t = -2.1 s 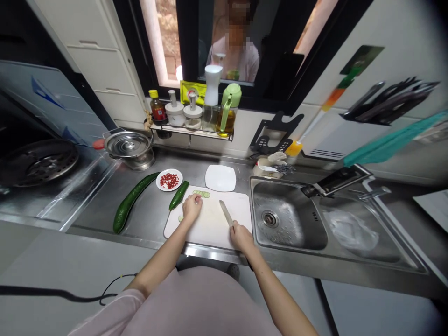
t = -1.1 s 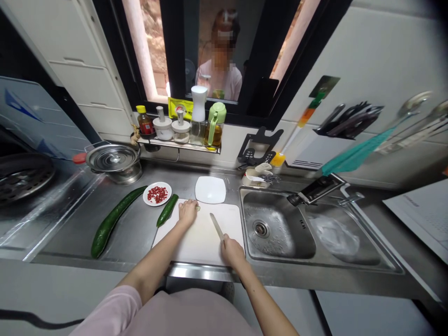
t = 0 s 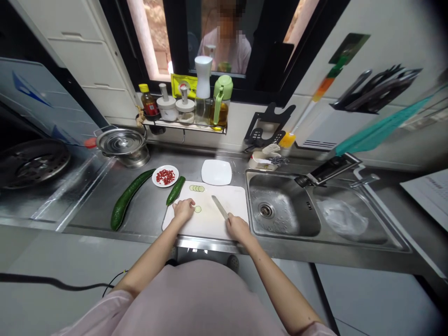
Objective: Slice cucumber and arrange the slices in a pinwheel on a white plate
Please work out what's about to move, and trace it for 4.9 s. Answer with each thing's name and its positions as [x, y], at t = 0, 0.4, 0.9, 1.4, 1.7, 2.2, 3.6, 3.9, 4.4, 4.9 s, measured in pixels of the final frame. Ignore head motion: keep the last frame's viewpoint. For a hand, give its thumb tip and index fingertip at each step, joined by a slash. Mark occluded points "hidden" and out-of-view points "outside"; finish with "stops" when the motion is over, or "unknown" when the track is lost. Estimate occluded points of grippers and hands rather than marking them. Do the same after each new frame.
kitchen knife: [223, 211] [213, 222] [212, 222] [212, 221] [212, 220] [211, 219] [214, 225] [219, 219] [226, 205] [224, 204]
round cucumber slice: [198, 209] [198, 209] [198, 209] [198, 209] [198, 209] [198, 209] [198, 209] [198, 209] [198, 209] [181, 207]
left hand: [192, 208]/[194, 205] [193, 207]/[193, 205] [193, 207]/[193, 205] [193, 207]/[193, 205] [193, 207]/[193, 205] [193, 207]/[193, 205] [193, 207]/[193, 205] [193, 207]/[193, 205] [196, 208]/[196, 208] [179, 206]/[177, 206]
right hand: [228, 220]/[228, 220] [221, 229]/[222, 229] [220, 230]/[221, 230] [221, 230]/[221, 229] [222, 229]/[220, 228] [220, 227]/[218, 227] [225, 233]/[223, 232] [227, 226]/[226, 226] [230, 214]/[231, 214] [229, 214]/[230, 214]

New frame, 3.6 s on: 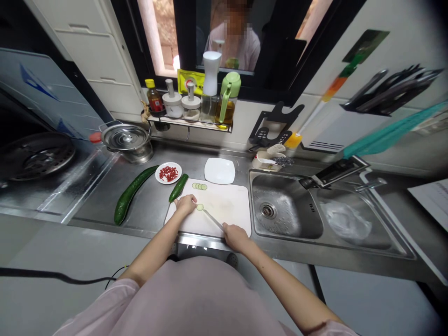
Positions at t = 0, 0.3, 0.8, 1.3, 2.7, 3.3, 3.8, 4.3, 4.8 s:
kitchen knife: [216, 223] [221, 218] [228, 204] [227, 203] [227, 204] [227, 205] [226, 205] [226, 205] [216, 218]
round cucumber slice: [200, 207] [200, 207] [200, 207] [184, 204] [181, 209] [181, 209] [181, 209] [181, 209] hidden
round cucumber slice: [204, 187] [204, 187] [204, 187] [204, 187] [204, 187] [205, 187] [203, 206] stops
left hand: [196, 205]/[195, 202] [196, 205]/[196, 203] [198, 206]/[199, 206] [181, 204]/[180, 203] [201, 188]/[202, 183] [203, 186]/[205, 186] [200, 204]/[202, 203] [197, 204]/[200, 203] [197, 203]/[198, 202]
right hand: [227, 232]/[225, 231] [229, 225]/[228, 225] [232, 213]/[233, 213] [231, 213]/[232, 213] [233, 213]/[231, 213] [232, 213]/[232, 214] [232, 213]/[231, 213] [231, 213]/[231, 214] [223, 224]/[223, 225]

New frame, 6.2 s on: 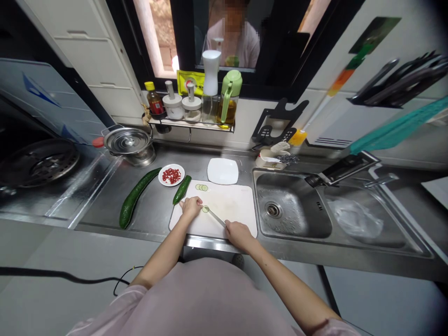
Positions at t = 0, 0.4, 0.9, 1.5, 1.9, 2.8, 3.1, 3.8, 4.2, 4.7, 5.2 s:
kitchen knife: [220, 220] [219, 220] [220, 220] [219, 220] [218, 219] [221, 224] [223, 226] [236, 212] stops
round cucumber slice: [206, 209] [206, 209] [206, 209] [206, 209] [206, 209] [206, 209] [206, 209] [206, 209] [193, 206] [186, 211] [186, 212]
left hand: [201, 206]/[201, 204] [201, 206]/[201, 204] [201, 206]/[201, 204] [201, 206]/[201, 204] [202, 206]/[201, 204] [202, 206]/[201, 205] [202, 206]/[201, 205] [203, 208]/[204, 207] [191, 206]/[190, 205] [183, 210]/[181, 209] [183, 211]/[182, 209]
right hand: [227, 228]/[227, 228] [228, 228]/[228, 228] [229, 228]/[227, 228] [228, 227]/[226, 227] [228, 228]/[225, 227] [232, 232]/[230, 232] [233, 235]/[232, 234] [240, 220]/[241, 222] stops

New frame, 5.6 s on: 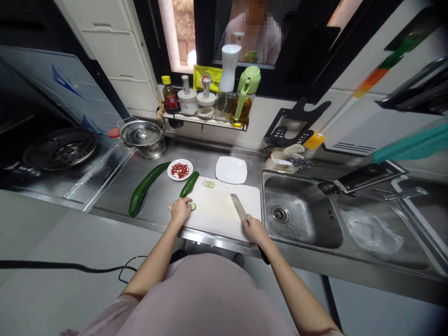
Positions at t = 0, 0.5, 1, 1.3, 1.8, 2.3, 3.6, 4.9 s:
kitchen knife: [240, 211] [240, 210] [241, 212] [241, 212] [241, 211] [240, 211] [227, 219] [227, 219]
round cucumber slice: [211, 186] [211, 186] [211, 186] [213, 185] [213, 205] stops
left hand: [189, 205]/[192, 201] [207, 188]/[208, 183] [210, 185]/[213, 183] [210, 185]/[213, 185] [210, 202]/[212, 202] [209, 202]/[212, 202] [208, 202]/[209, 199] [208, 201]/[209, 199]
right hand: [245, 219]/[245, 220] [244, 220]/[245, 221] [245, 220]/[245, 221] [246, 221]/[245, 221] [245, 220]/[245, 221] [245, 221]/[245, 221] [236, 228]/[236, 229] [235, 228]/[234, 227]

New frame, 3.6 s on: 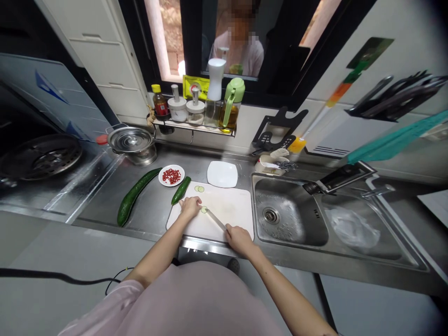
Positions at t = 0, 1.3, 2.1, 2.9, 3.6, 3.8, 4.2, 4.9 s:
kitchen knife: [219, 222] [219, 222] [217, 220] [217, 220] [222, 225] [229, 215] [235, 209] [234, 208]
round cucumber slice: [204, 210] [204, 210] [204, 210] [204, 210] [204, 210] [204, 210] [204, 210] [189, 205]
left hand: [200, 206]/[201, 204] [200, 206]/[200, 204] [200, 206]/[200, 204] [200, 206]/[200, 204] [200, 205]/[200, 204] [199, 204]/[201, 204] [202, 208]/[202, 208] [187, 204]/[187, 202]
right hand: [228, 231]/[228, 232] [227, 231]/[226, 230] [226, 228]/[224, 227] [226, 227]/[224, 227] [232, 234]/[231, 233] [236, 225]/[236, 226] [239, 218]/[240, 218] [238, 218]/[240, 218]

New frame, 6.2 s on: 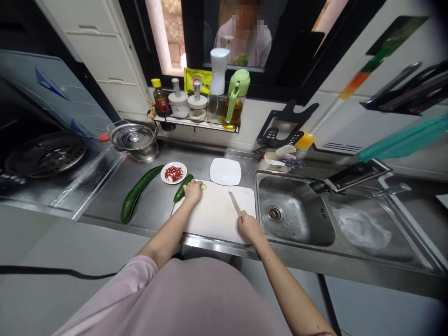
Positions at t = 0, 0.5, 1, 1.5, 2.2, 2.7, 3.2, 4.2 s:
kitchen knife: [237, 206] [237, 208] [237, 207] [237, 208] [223, 220] stops
round cucumber slice: [204, 187] [205, 189] [208, 203] [209, 206] stops
left hand: [201, 188]/[202, 184] [203, 187]/[204, 187] [205, 202]/[205, 200] [209, 204]/[212, 206] [204, 206]/[202, 204] stops
right hand: [241, 218]/[242, 217] [242, 218]/[242, 218] [242, 218]/[242, 217] [243, 219]/[242, 217] [230, 228]/[230, 228] stops

